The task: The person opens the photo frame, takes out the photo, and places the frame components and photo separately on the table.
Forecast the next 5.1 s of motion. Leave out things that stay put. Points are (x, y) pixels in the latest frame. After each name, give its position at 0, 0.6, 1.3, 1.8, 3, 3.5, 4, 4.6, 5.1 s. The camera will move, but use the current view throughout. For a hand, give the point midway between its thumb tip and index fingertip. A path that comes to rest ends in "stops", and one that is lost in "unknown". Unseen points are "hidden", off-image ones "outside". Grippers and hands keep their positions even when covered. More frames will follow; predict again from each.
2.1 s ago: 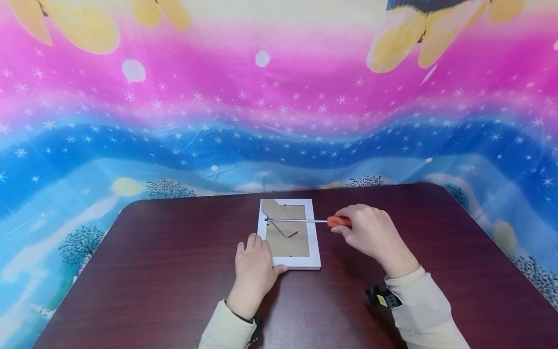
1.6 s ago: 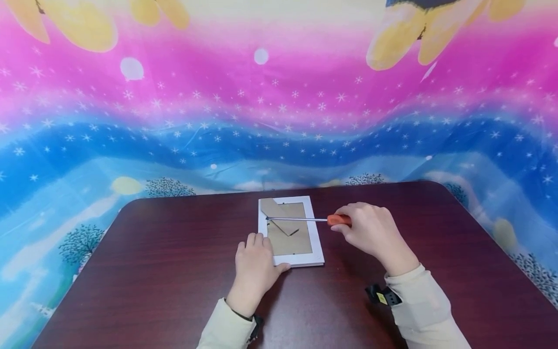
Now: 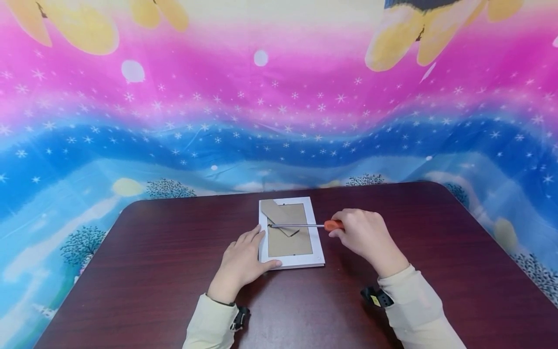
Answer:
orange-handled screwdriver: (330, 225) (328, 221) (309, 202) (286, 201) (321, 202) (295, 188) (270, 186) (294, 186) (295, 188)
right hand: (335, 230) (334, 224) (317, 201) (296, 197) (329, 204) (303, 183) (273, 186) (301, 184) (303, 186)

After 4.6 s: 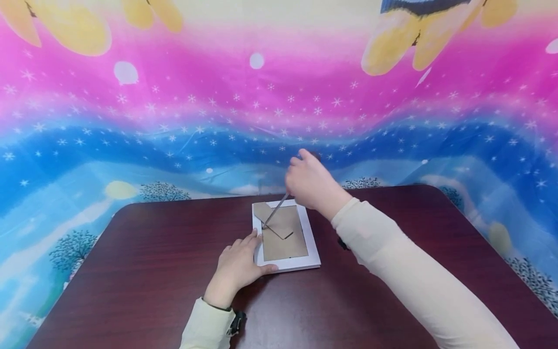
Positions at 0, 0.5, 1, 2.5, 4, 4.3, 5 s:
orange-handled screwdriver: (290, 190) (291, 192) (256, 190) (317, 206) (356, 207) (370, 205) (395, 209)
brown backing board with stand: (283, 232) (284, 232) (277, 246) (284, 232) stops
right hand: (297, 188) (299, 190) (259, 196) (325, 206) (362, 209) (377, 209) (402, 212)

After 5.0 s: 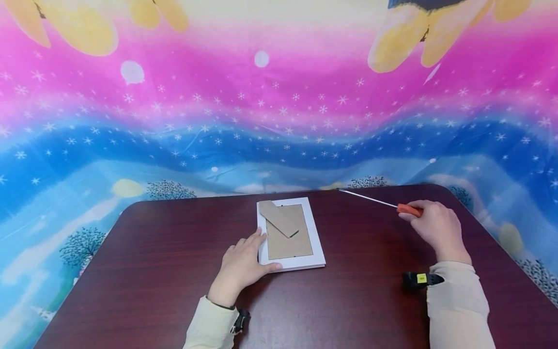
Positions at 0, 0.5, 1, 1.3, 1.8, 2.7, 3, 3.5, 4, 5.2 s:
orange-handled screwdriver: (402, 208) (414, 216) (414, 224) stops
right hand: (409, 212) (421, 220) (421, 228) (421, 231) (416, 226) (363, 210) (341, 220) (328, 245) (319, 250) (316, 254)

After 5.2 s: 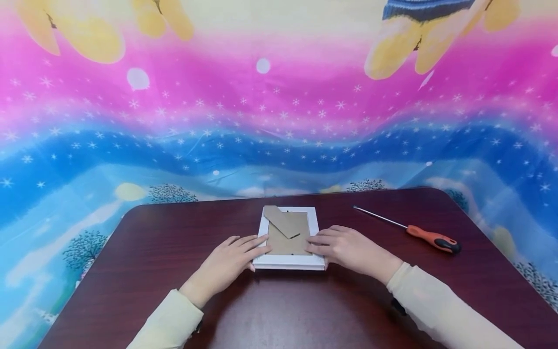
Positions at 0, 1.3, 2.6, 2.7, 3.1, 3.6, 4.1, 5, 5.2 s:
white photo frame: (289, 237) (295, 231) (294, 223) (294, 223) (294, 223) (296, 222) (297, 237) (296, 244) (297, 243)
photo of a potted plant: hidden (295, 233) (294, 224) (294, 223) (294, 224) (296, 223) (296, 239) (295, 247) (295, 247)
left hand: (267, 259) (267, 219) (274, 229) (274, 229) (275, 229) (274, 225) (274, 241) (274, 246) (273, 246)
right hand: (317, 255) (330, 216) (316, 221) (317, 221) (317, 221) (320, 219) (322, 228) (320, 236) (320, 235)

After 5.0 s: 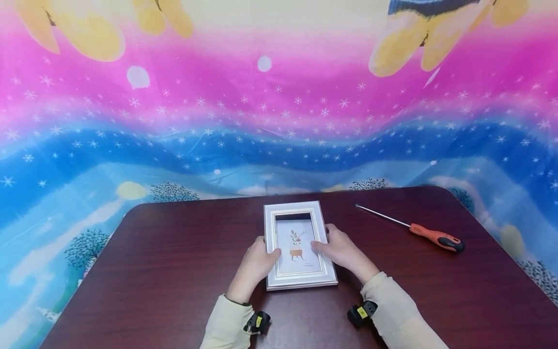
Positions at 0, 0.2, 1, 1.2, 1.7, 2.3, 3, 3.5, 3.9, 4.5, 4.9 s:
white photo frame: (298, 243) (298, 243) (287, 239) (280, 238) (259, 233) (235, 233) (198, 234) (181, 239) stops
left hand: (275, 246) (275, 246) (262, 241) (257, 243) (238, 241) (211, 238) (171, 234) (155, 244) (156, 251) stops
right hand: (322, 235) (322, 234) (313, 231) (308, 231) (304, 231) (304, 233) (304, 235) (304, 235) (304, 237) (303, 239) (302, 242)

